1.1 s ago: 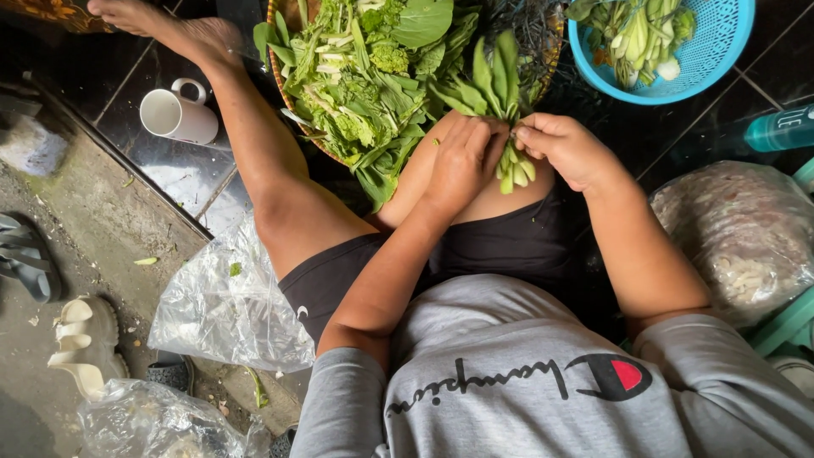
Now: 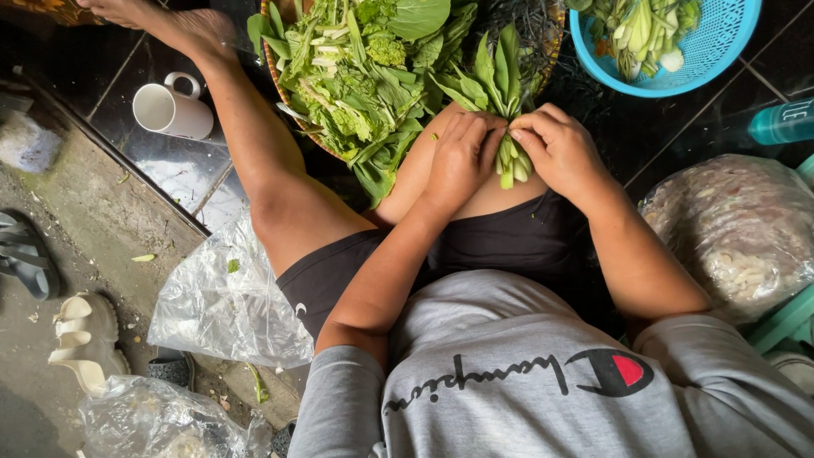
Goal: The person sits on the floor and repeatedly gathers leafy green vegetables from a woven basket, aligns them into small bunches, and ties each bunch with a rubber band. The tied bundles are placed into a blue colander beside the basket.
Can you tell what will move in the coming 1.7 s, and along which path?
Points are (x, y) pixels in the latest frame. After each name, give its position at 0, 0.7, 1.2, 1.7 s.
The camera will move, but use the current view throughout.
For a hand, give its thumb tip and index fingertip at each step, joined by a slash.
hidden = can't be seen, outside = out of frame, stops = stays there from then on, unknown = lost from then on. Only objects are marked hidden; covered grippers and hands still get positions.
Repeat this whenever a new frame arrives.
bunch of leafy greens: (504, 111) (502, 116) (500, 115) (645, 28)
left hand: (505, 126)/(502, 125) (507, 136)/(504, 136) (494, 142)/(478, 114) (481, 142)/(466, 102)
right hand: (514, 132)/(511, 126) (516, 131)/(513, 131) (518, 137)/(522, 122) (637, 46)/(673, 14)

